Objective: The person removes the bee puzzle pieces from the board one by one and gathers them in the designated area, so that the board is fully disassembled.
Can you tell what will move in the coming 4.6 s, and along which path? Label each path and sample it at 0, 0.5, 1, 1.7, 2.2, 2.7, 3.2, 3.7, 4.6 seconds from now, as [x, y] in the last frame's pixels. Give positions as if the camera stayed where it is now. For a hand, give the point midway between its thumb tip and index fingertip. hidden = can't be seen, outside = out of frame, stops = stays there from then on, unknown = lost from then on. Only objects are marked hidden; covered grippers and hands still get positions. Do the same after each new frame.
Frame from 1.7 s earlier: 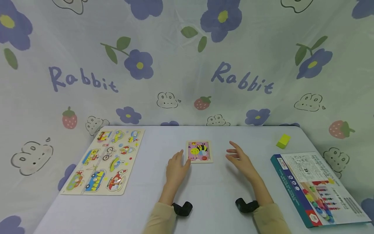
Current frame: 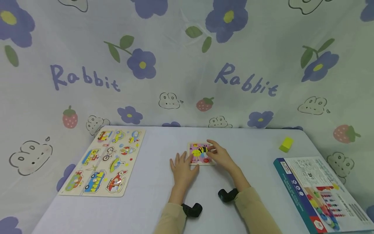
pink corner puzzle piece with lettering: [195, 146] [195, 146] [193, 146] [193, 146] [194, 146] [193, 145] [193, 145] [194, 145] [215, 138]
right hand: [204, 147] [196, 148] [190, 149] [188, 149] [189, 150] [189, 149] [188, 148] [188, 146] [213, 137]

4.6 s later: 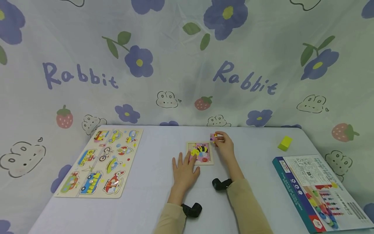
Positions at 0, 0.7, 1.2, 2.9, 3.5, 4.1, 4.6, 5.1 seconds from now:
pink corner puzzle piece with lettering: [214, 137] [220, 139] [220, 142] stops
right hand: [212, 137] [219, 140] [220, 142] [217, 139] [208, 139] [198, 143] [192, 148] [191, 149]

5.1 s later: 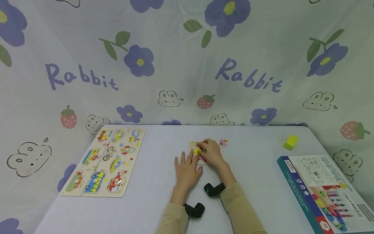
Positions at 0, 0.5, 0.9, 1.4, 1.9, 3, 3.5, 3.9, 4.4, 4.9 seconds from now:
pink puzzle piece with bee antennae: [200, 146] [201, 146] [201, 146] [201, 146] [201, 146] [201, 146] [204, 141] [208, 139] [216, 139] [225, 136]
right hand: [194, 149] [193, 148] [194, 147] [196, 145] [196, 145] [198, 145] [202, 138] [208, 136] [217, 136] [224, 136]

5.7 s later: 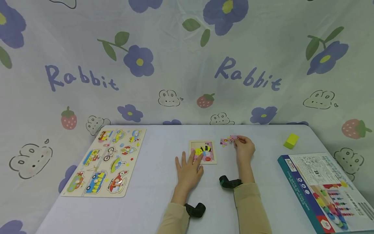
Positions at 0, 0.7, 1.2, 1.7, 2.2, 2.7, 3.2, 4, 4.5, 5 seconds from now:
pink corner puzzle piece with bee wing: [209, 145] [209, 145] [209, 145] [209, 145] [209, 145] [209, 145] [208, 147] [208, 146] [211, 141] [220, 136]
right hand: [234, 138] [234, 140] [235, 139] [229, 137] [213, 138] [204, 144] [202, 148] [203, 148] [206, 140] [216, 135]

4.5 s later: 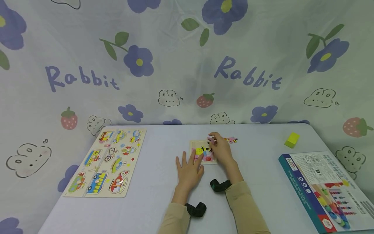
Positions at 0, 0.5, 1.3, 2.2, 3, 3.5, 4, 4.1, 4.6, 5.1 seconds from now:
pink corner puzzle piece with bee wing: [212, 140] [220, 136] [233, 134] [242, 138] [241, 139] [241, 139] hidden hidden hidden [241, 139]
right hand: [207, 140] [217, 135] [232, 133] [244, 138] [243, 140] [243, 139] [236, 135] [234, 135] [223, 134] [214, 135]

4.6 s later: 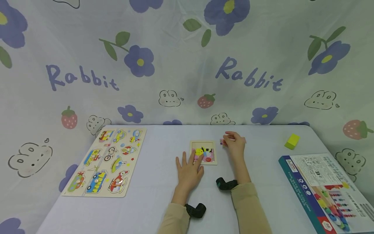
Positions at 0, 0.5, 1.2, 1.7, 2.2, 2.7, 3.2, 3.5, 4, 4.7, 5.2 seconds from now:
pink and yellow bee-face puzzle piece: [198, 152] [198, 152] [198, 152] [198, 152] [197, 152] [197, 151] [197, 151] [197, 149] [200, 146] [211, 142] [219, 142]
right hand: [223, 135] [214, 136] [197, 144] [195, 149] [194, 151] [193, 151] [194, 151] [195, 149] [198, 144] [211, 141] [220, 142]

